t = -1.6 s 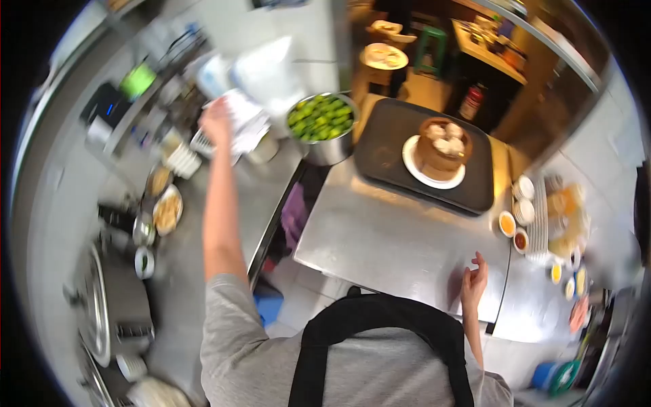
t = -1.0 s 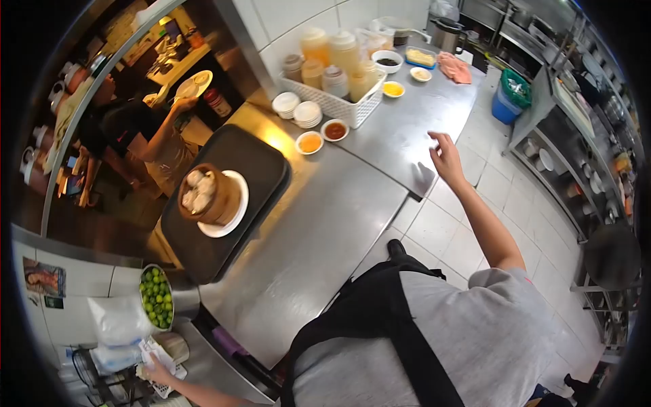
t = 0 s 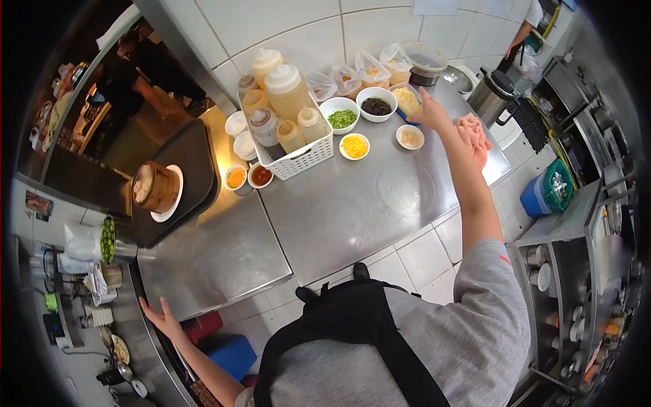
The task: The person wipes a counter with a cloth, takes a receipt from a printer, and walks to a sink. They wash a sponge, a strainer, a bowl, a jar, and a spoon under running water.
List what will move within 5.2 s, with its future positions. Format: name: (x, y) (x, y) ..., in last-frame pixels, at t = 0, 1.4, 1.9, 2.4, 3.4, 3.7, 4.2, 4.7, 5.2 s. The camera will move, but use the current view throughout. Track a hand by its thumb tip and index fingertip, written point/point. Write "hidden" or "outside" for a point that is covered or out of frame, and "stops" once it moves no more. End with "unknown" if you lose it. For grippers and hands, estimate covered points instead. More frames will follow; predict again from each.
pink cloth: (474, 139) (229, 272) (158, 322) (164, 384) (152, 387) stops
white printed receipt: hidden hidden hidden (64, 363) (71, 372) (110, 373) (119, 395) (115, 388) (107, 355)
white printed receipt: hidden hidden hidden hidden hidden (106, 388) (119, 406) (113, 399) (100, 359)
blue container of shredded food: (408, 102) (330, 175) hidden hidden hidden hidden hidden hidden hidden
left hand: (160, 299)/(141, 297) (205, 349)/(183, 349) (193, 386)/(178, 391) (159, 389)/(152, 390) (111, 386)/(110, 384) (110, 380)/(109, 370) (122, 395)/(119, 390) (118, 388)/(116, 383) (111, 363)/(108, 343)
right hand: (412, 118)/(424, 87) (235, 291)/(218, 264) (157, 331)/(151, 325) (153, 388)/(158, 386) unknown

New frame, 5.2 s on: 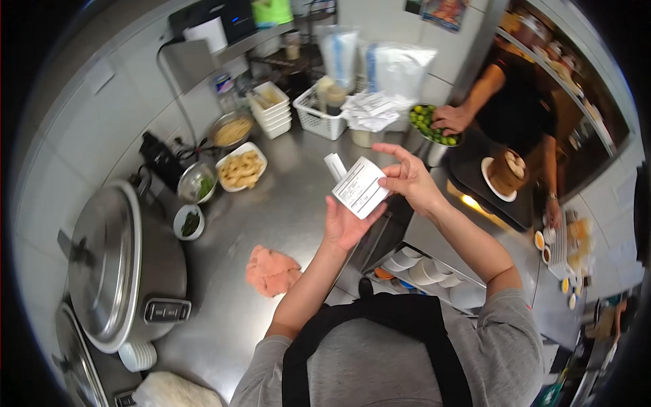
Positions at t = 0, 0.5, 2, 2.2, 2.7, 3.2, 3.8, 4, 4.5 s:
pink cloth: (271, 271) (271, 271) (271, 271) (271, 271) (309, 246) (285, 253) (312, 145) (361, 175) (527, 279)
white printed receipt: (361, 187) (396, 181) (369, 109) hidden hidden hidden hidden hidden hidden
white printed receipt: (335, 167) (519, 56) hidden hidden hidden hidden hidden hidden hidden
left hand: (329, 195)/(363, 177) (394, 191)/(384, 175) (372, 112)/(356, 97) (328, 172)/(298, 149) (331, 259)/(315, 237) (304, 253)/(274, 247) (324, 147)/(311, 144) (363, 174)/(351, 165) (515, 294)/(524, 271)
right hand: (379, 183)/(374, 148) (536, 59)/(529, 52) (451, 208)/(446, 191) (451, 198)/(445, 181) (339, 244)/(325, 234) (367, 217)/(358, 201) (493, 268)/(505, 259) (494, 273)/(509, 266) (514, 337)/(528, 330)

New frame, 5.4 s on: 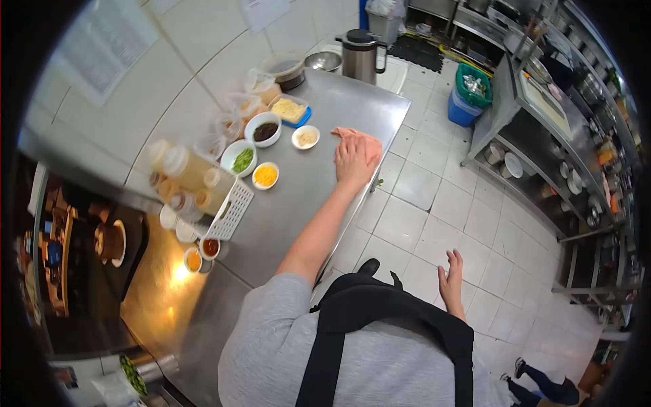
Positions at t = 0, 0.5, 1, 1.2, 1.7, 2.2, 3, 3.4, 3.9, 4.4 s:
pink cloth: (360, 147) (373, 102) (512, 190) (559, 273) (513, 381) (551, 326) (580, 334) (562, 364) (579, 373) (579, 385)
left hand: (374, 157)/(359, 140) (379, 98)/(375, 95) (516, 186)/(511, 185) (562, 268)/(555, 270) (527, 244)/(526, 240) (574, 276)/(573, 274) (578, 265)/(576, 263) (595, 324)/(594, 324) (591, 310)/(590, 309) (593, 338)/(593, 336)
right hand: (441, 268)/(449, 253) (451, 338)/(451, 337) (481, 335)/(480, 336) (551, 303)/(547, 299) (510, 377)/(504, 374) (545, 323)/(543, 324) (575, 336)/(572, 334) (552, 367)/(553, 363) (576, 373)/(573, 371) (575, 384)/(574, 384)

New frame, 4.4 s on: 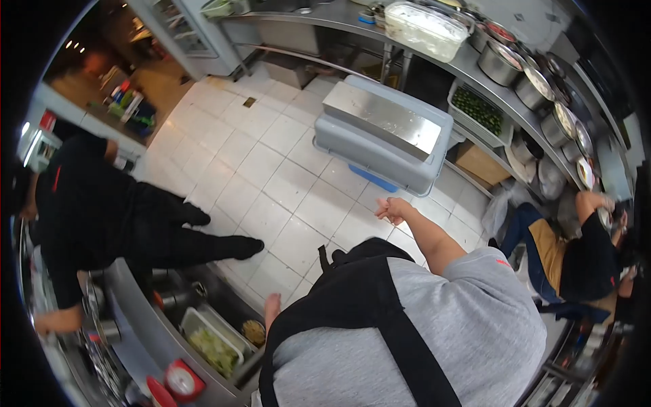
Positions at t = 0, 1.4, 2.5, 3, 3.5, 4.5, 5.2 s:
pink cloth: (387, 211) (317, 4) outside outside outside (309, 2) outside
left hand: (280, 293)/(280, 296) (223, 73)/(222, 74) outside outside outside outside/(314, 3) outside
right hand: (383, 213)/(386, 215) (314, 1)/(325, 1) outside outside outside outside outside

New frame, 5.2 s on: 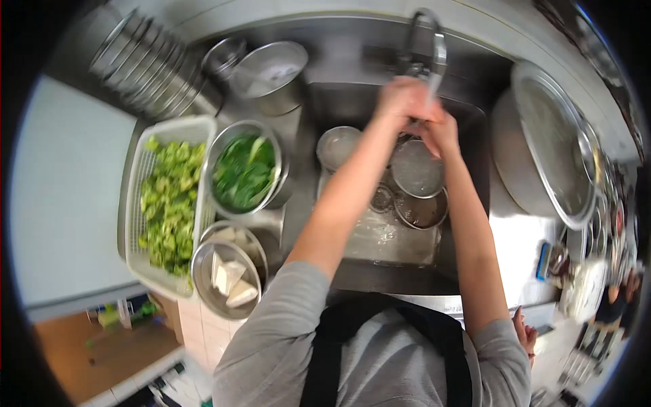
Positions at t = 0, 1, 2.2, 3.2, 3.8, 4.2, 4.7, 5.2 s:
pink cloth: (421, 105) (455, 149) hidden (508, 273) stops
left hand: (416, 91)/(420, 94) (456, 148)/(466, 152) (528, 298)/(523, 286) (498, 337)/(517, 322) (314, 318)/(309, 302) (308, 295)/(302, 281) (307, 288)/(302, 277) (313, 285)/(312, 277)
right hand: (417, 118)/(424, 109) (461, 156)/(462, 151) (435, 402)/(445, 404) (402, 399)/(406, 399) (473, 286)/(467, 280) (413, 120)/(410, 114) (416, 64)/(423, 65) (419, 160)/(416, 153)

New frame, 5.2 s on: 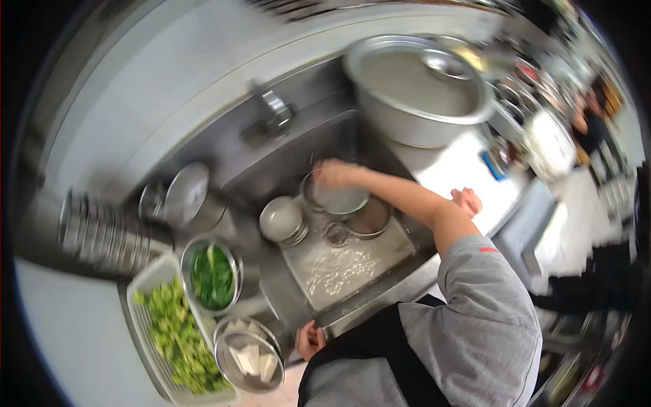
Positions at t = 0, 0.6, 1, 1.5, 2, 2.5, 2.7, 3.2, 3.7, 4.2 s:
left hand: (318, 328)/(313, 322) (437, 292)/(441, 282) (494, 338)/(500, 331) (458, 305)/(454, 297) (487, 326)/(487, 319) (463, 388)/(466, 381) outside outside outside outside
right hand: (327, 185)/(322, 182) (508, 323)/(512, 319) (508, 398)/(512, 396) unknown

